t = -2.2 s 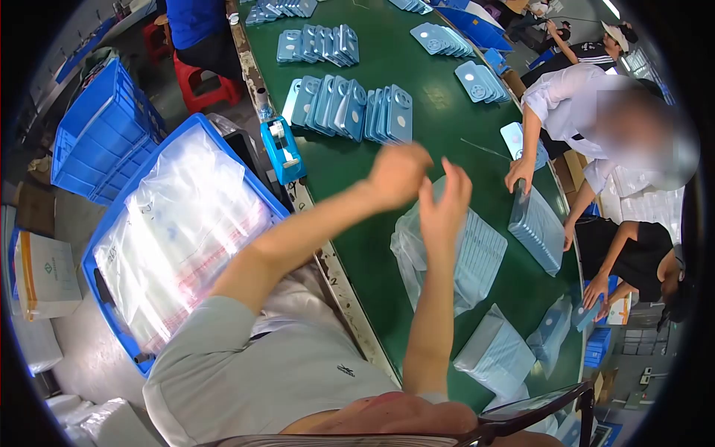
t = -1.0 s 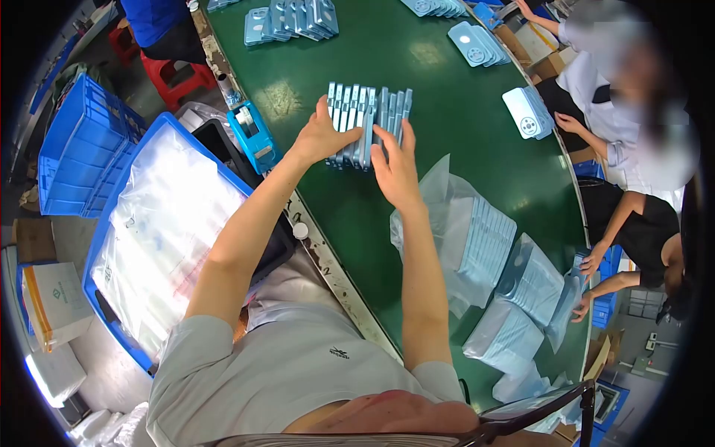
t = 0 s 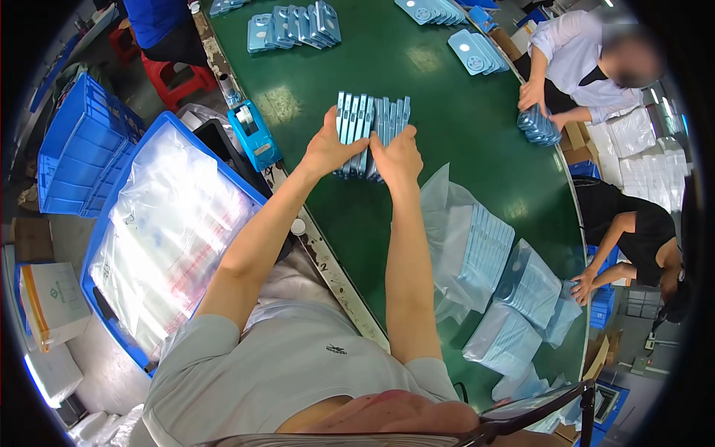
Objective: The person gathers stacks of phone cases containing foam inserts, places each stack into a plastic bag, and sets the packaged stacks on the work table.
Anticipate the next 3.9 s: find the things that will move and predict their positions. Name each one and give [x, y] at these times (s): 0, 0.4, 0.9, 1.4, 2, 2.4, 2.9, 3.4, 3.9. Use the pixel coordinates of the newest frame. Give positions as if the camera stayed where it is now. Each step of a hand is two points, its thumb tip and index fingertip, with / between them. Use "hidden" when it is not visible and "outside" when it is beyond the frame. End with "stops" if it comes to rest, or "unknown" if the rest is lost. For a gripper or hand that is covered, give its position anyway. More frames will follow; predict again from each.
stack of blue phone cases: [372, 132] [382, 132] [378, 156] [388, 162] [391, 182] [402, 187] [410, 187] stops
left hand: [367, 146]/[331, 110] [368, 167]/[334, 120] [363, 160]/[341, 133] [357, 189]/[347, 144] [339, 195]/[349, 157] [348, 194]/[359, 155] [356, 189]/[370, 147] [372, 186]/[368, 139] [347, 187]/[372, 149]
right hand: [372, 137]/[404, 135] [369, 161]/[415, 150] [379, 164]/[411, 146] [382, 198]/[421, 171] [449, 217]/[428, 188] [455, 229]/[446, 191] [469, 240]/[459, 197] [467, 223]/[452, 186] [467, 222]/[448, 187]

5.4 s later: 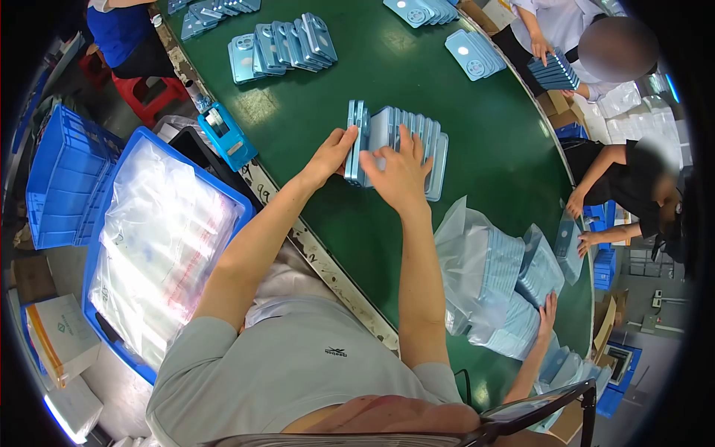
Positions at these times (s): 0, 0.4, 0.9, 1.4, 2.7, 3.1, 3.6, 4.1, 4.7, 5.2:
stack of blue phone cases: [400, 145] [414, 157] [418, 181] [418, 181] [418, 181] [418, 181] [418, 181] [425, 190] [425, 183] [414, 185]
single blue phone case: [381, 134] [389, 125] [340, 158] [268, 146] hidden hidden hidden hidden hidden hidden
white foam insert: hidden hidden hidden hidden [347, 207] [278, 221] hidden hidden hidden hidden
left hand: [355, 126]/[355, 145] [336, 138]/[317, 122] [283, 188]/[283, 153] [259, 202]/[240, 163] [61, 175]/[75, 165] [239, 230]/[266, 217] outside/[288, 5] [384, 198]/[373, 158] [410, 188]/[395, 154] [383, 211]/[378, 158]
right hand: [363, 159]/[379, 160] [397, 156]/[407, 153] [326, 172]/[365, 150] [302, 184]/[314, 163] [339, 238]/[350, 207] [281, 240]/[287, 214] [436, 219]/[441, 208] [457, 190]/[472, 189] [429, 193]/[448, 182] [405, 210]/[435, 193]

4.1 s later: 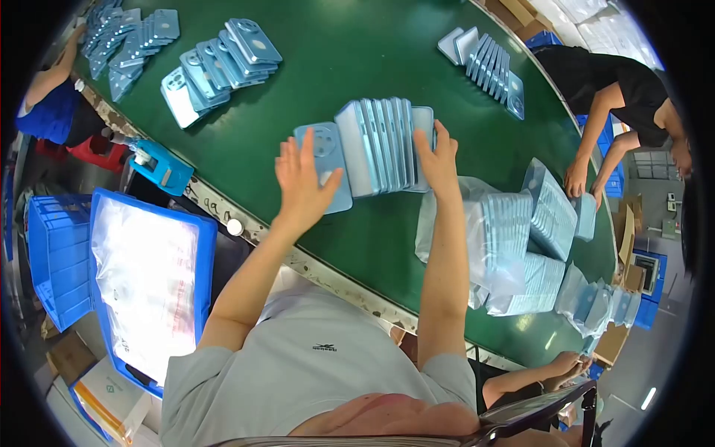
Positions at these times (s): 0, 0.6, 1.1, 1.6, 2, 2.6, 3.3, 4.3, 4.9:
stack of blue phone cases: [378, 149] [368, 147] [349, 158] [327, 201] [317, 200] [280, 214] [283, 230] [350, 184] [369, 175]
left hand: [335, 172]/[306, 131] [355, 156]/[326, 121] [332, 193]/[297, 139] [306, 220]/[248, 169] [286, 216]/[261, 186] [271, 220]/[225, 195] [270, 232]/[190, 223] [344, 177]/[313, 166] [335, 207]/[341, 193]
right hand: [420, 134]/[440, 126] [379, 155]/[402, 132] [355, 187]/[384, 155] [334, 227]/[347, 202] [335, 218]/[334, 199] [319, 221]/[317, 205] [315, 223]/[312, 211] [352, 193]/[388, 161] [399, 180]/[401, 163]

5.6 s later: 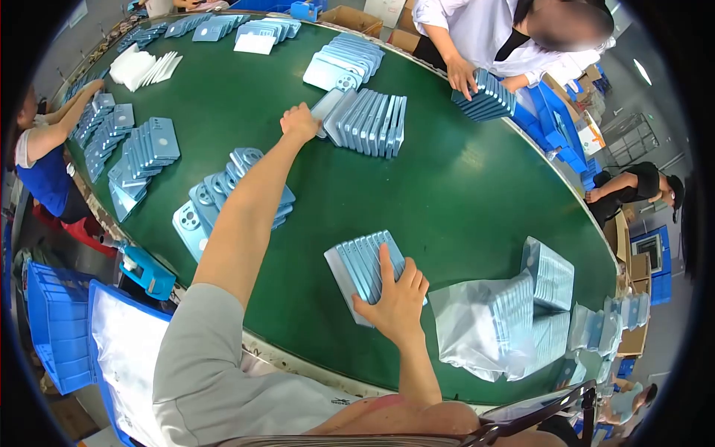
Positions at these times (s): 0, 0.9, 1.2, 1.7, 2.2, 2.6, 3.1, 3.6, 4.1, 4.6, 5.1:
stack of blue phone cases: [366, 272] [369, 248] [373, 250] [364, 249] [368, 235] [457, 386] [457, 326] [418, 283] [400, 301] [383, 299] [396, 206]
clear plastic bag of phone cases: [487, 326] [487, 326] [487, 326] [487, 326] [487, 326] [487, 326] [497, 315] [469, 303] [425, 300] [397, 290] [377, 277]
single blue phone case: [325, 110] [304, 316] [329, 314] [333, 300] hidden hidden hidden hidden hidden hidden hidden
left hand: [319, 119]/[301, 109] [287, 287]/[299, 286] [323, 276]/[326, 256] [336, 278]/[329, 258] [347, 273]/[351, 267] [455, 380]/[464, 366] [461, 321]/[463, 321] [384, 311]/[391, 304] [364, 322]/[367, 317] [338, 321]/[338, 319] [313, 324]/[311, 315]
right hand: [361, 298]/[387, 247] [356, 297]/[387, 251] [350, 300]/[395, 255] [337, 304]/[394, 255] [344, 288]/[398, 242] [469, 427]/[509, 394] [485, 373]/[513, 333] [430, 356]/[476, 315] [365, 329]/[419, 298] [353, 369]/[413, 342] [372, 336]/[415, 332]

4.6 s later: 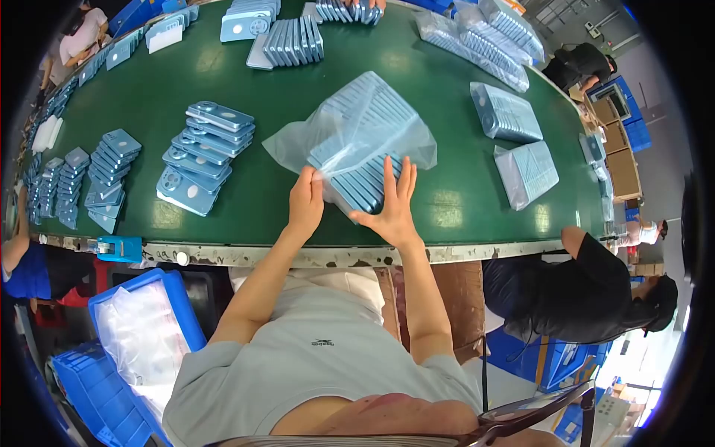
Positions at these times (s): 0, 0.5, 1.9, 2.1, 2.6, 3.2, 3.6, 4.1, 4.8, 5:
stack of blue phone cases: [357, 177] [333, 98] [333, 98] [333, 98] [333, 98] [333, 98] [333, 98] [383, 107] hidden hidden
stack of blue phone cases: [206, 156] [206, 156] [206, 156] [206, 156] [206, 156] [206, 156] [206, 156] [206, 156] [228, 157] [229, 160]
clear plastic bag of phone cases: [355, 136] [334, 130] [368, 125] [370, 129] [373, 126] [380, 122] [387, 99] [405, 103] [417, 124] [417, 124]
left hand: [319, 175]/[320, 177] [300, 185]/[296, 181] [289, 157]/[294, 145] [298, 106]/[313, 95] [338, 144]/[360, 132] [310, 157]/[319, 154] [326, 104]/[312, 116] [359, 117]/[360, 106] [201, 225]/[198, 210] [198, 218]/[199, 208]
right hand: [350, 209]/[384, 156] [352, 176]/[382, 152] [306, 216]/[304, 206] [382, 179]/[383, 176] [401, 187]/[404, 183] [463, 183]/[456, 172] [453, 117]/[448, 121] [458, 105]/[466, 95] [249, 120]/[253, 103] [252, 118]/[253, 103]

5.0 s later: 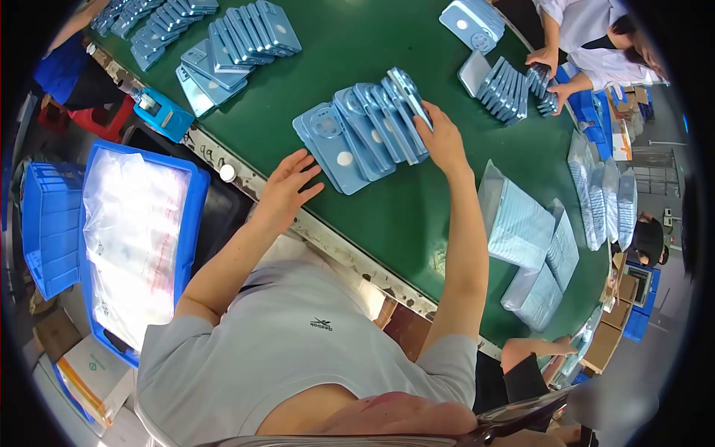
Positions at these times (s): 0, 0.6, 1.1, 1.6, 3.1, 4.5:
stack of blue phone cases: [363, 131] [413, 145] [410, 128] [422, 76] [395, 92] [388, 113]
left hand: [305, 170]/[304, 153] [319, 177]/[325, 158] [371, 146]/[370, 137] [374, 110]/[365, 73] [389, 112]/[351, 92] [136, 306]/[128, 306]
right hand: [418, 118]/[425, 103] [430, 130]/[438, 116] [418, 139]/[435, 122] [405, 123]/[458, 101] [391, 121]/[426, 103] [407, 146]/[434, 102]

